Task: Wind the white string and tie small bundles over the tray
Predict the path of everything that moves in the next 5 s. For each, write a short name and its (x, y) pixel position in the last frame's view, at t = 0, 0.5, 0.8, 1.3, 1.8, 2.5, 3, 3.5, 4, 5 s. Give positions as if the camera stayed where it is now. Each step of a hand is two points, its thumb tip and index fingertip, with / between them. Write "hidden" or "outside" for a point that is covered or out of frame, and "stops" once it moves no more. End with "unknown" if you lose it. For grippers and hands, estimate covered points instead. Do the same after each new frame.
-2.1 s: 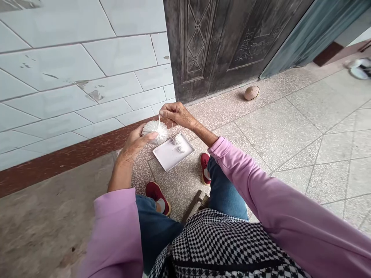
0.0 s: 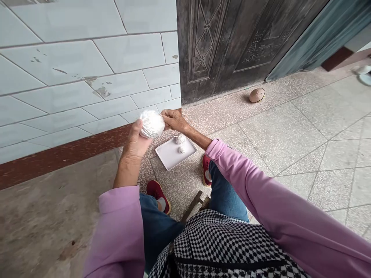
large white string ball: (151, 124) (139, 121) (147, 124) (162, 129) (143, 120) (164, 129) (168, 129) (166, 129) (163, 124) (140, 130)
left hand: (142, 119)/(149, 117) (146, 116)/(131, 116) unknown
right hand: (152, 117)/(162, 123) (145, 137)/(156, 140) (150, 113)/(161, 120) (160, 114)/(167, 119) (153, 135)/(160, 139) (153, 115)/(167, 120) (158, 112)/(172, 114) (156, 112)/(169, 116) (159, 112)/(167, 116) (153, 112)/(164, 121)

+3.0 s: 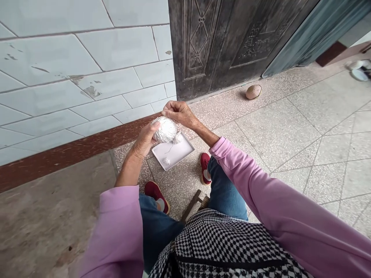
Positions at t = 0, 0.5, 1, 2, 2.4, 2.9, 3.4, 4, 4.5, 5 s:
large white string ball: (164, 129) (162, 130) (158, 124) (134, 132) (110, 132) (120, 128) (120, 130) (109, 129) (111, 122) (105, 121)
left hand: (161, 121)/(163, 123) (162, 131)/(161, 122) (152, 121)/(158, 115) (103, 123)/(132, 115) (64, 130)/(115, 116) (86, 123)/(112, 110) (86, 124)/(115, 110) (53, 125)/(106, 114) (63, 117)/(104, 112) (60, 122)/(100, 112)
right hand: (153, 112)/(167, 114) (151, 112)/(165, 116) (154, 111)/(163, 116) (147, 113)/(160, 122) (159, 114)/(164, 122) (150, 113)/(147, 110) (136, 117)/(142, 119) (150, 117)/(158, 115) (182, 104)/(184, 102) unknown

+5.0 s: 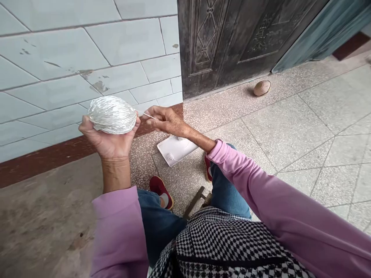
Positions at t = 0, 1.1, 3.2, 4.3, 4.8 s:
large white string ball: (112, 115) (123, 119) (44, 130) (137, 120) (164, 129)
left hand: (70, 115)/(107, 106) (74, 116)/(118, 107) (10, 123)/(54, 118) (138, 112)/(129, 113) (158, 120)/(163, 122)

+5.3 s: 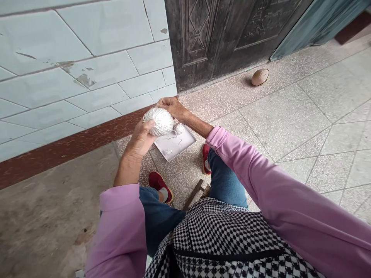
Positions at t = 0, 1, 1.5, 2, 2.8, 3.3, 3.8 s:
large white string ball: (158, 121) (152, 118) (133, 114) hidden hidden hidden (30, 159)
tiny white string bundle: (168, 153) (168, 153) (162, 161) (166, 149) (167, 151) (183, 143) (205, 137)
left hand: (153, 118)/(159, 112) (147, 121)/(152, 109) (136, 112)/(125, 108) unknown
right hand: (147, 105)/(158, 108) (147, 116)/(158, 117) (145, 125)/(153, 131) (144, 104)/(161, 110) (183, 117)/(191, 115) (218, 99)/(220, 101) (224, 98)/(221, 102)

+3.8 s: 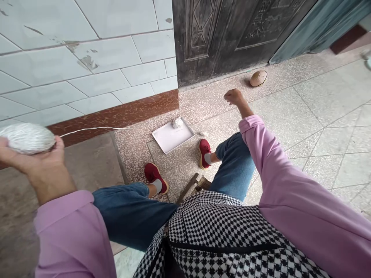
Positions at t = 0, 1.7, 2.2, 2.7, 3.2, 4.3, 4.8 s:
large white string ball: (27, 138) (153, 112) (144, 103) (132, 103) (150, 115) (144, 106) (130, 101)
left hand: (17, 128)/(28, 122) (156, 117)/(151, 107) (138, 104)/(139, 91) (143, 104)/(121, 97) (154, 118)/(148, 108) (142, 107)/(147, 97) (132, 102)/(123, 100)
right hand: (223, 95)/(220, 99) (144, 93)/(160, 102) (149, 98)/(159, 105) (142, 113)/(150, 120) (145, 105)/(161, 106) (143, 99)/(156, 103) (148, 112)/(155, 116)

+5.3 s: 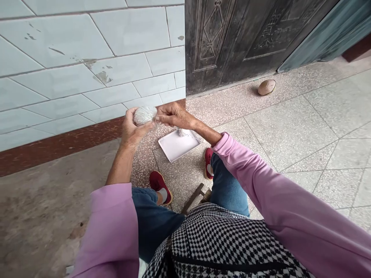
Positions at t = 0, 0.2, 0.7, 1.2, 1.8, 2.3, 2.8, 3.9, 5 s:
large white string ball: (145, 116) (156, 123) (160, 125) (163, 128) (171, 131) (150, 115) (141, 115) (163, 128) hidden
tiny white string bundle: hidden hidden hidden hidden hidden (181, 142) (161, 155) (182, 145) (185, 141)
left hand: (156, 121)/(141, 110) (161, 125)/(154, 115) (161, 120)/(156, 115) (163, 122)/(164, 119) (172, 134)/(174, 123) (148, 115)/(147, 106) (155, 121)/(134, 109) (163, 128)/(163, 117) unknown
right hand: (148, 118)/(159, 122) (149, 115)/(165, 115) (144, 115)/(164, 116) (146, 116)/(165, 115) (153, 114)/(166, 114) (159, 114)/(165, 118) (150, 126)/(158, 131) (143, 112)/(164, 111) (143, 110)/(158, 117)

